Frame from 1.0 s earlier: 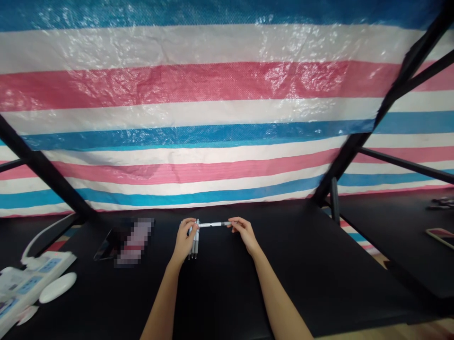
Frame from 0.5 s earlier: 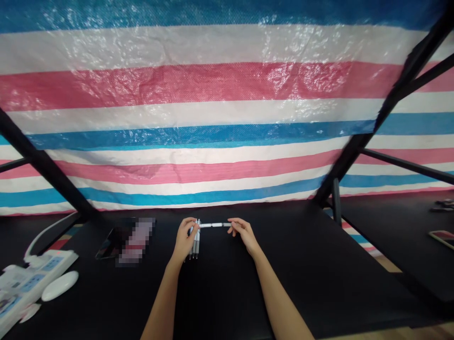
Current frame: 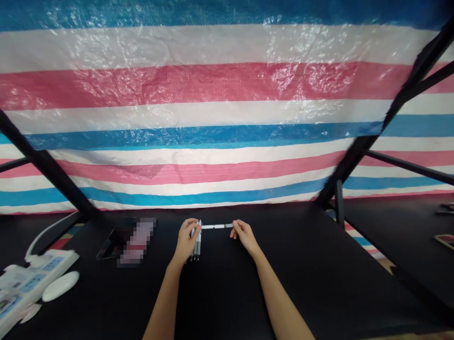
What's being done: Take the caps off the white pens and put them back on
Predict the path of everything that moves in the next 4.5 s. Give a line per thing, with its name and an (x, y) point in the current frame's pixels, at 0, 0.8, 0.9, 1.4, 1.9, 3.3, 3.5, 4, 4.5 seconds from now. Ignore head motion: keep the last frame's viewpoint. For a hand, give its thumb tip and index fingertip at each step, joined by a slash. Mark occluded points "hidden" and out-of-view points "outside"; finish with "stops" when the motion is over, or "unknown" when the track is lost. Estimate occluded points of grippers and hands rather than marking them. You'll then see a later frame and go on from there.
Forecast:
white pen with grey grip: (216, 227) (215, 226) (215, 226) (214, 225) (215, 225) (207, 234) (208, 233) (209, 237) (209, 241)
left hand: (199, 225)/(200, 228) (198, 224)/(199, 226) (198, 224)/(199, 226) (197, 225)/(199, 225) (197, 225)/(199, 226) (202, 221)/(197, 211) (201, 222)/(194, 210) (202, 223)/(198, 211) (205, 225)/(204, 214)
right hand: (233, 220)/(230, 228) (230, 224)/(231, 232) (232, 221)/(231, 236) (231, 223)/(230, 230) (229, 226)/(230, 225) (228, 226)/(227, 242) (239, 219)/(233, 232) (238, 219)/(233, 229) (237, 220)/(232, 228)

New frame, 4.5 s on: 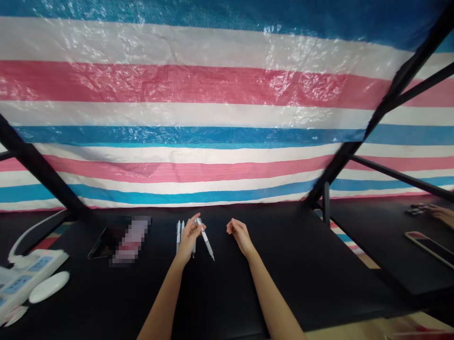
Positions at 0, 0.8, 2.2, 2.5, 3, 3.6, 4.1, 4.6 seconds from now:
white pen with grey grip: (206, 239) (211, 237) (197, 233) (198, 238) (198, 238) (207, 237) (222, 238) (224, 239)
white pen with grey grip: (194, 246) (194, 246) (194, 246) (194, 246) (194, 246) (204, 237) (218, 237) (221, 238)
white pen with grey grip: (191, 242) (191, 242) (191, 242) (191, 242) (191, 242) (200, 237) (216, 237) (218, 238)
white pen with grey grip: hidden (189, 232) (189, 232) (189, 232) (189, 232) (197, 237) (212, 238) (214, 240)
white pen with grey grip: (182, 233) (182, 233) hidden hidden (182, 238) (193, 241) (209, 240) (211, 240)
white pen with grey grip: (178, 238) (178, 238) (178, 238) (178, 238) (183, 239) (189, 240) (206, 240) (208, 241)
left hand: (202, 223)/(200, 213) (212, 222)/(211, 212) (201, 220)/(193, 206) (203, 223)/(203, 216) (185, 221)/(183, 217) (190, 228)/(190, 224) (201, 231)/(203, 226) (203, 229)/(204, 226)
right hand: (232, 219)/(228, 227) (235, 218)/(228, 226) (233, 217)/(227, 226) (233, 217)/(227, 226) (231, 218)/(226, 227) (229, 219)/(226, 229) (229, 227)/(226, 226) (229, 228)/(226, 226)

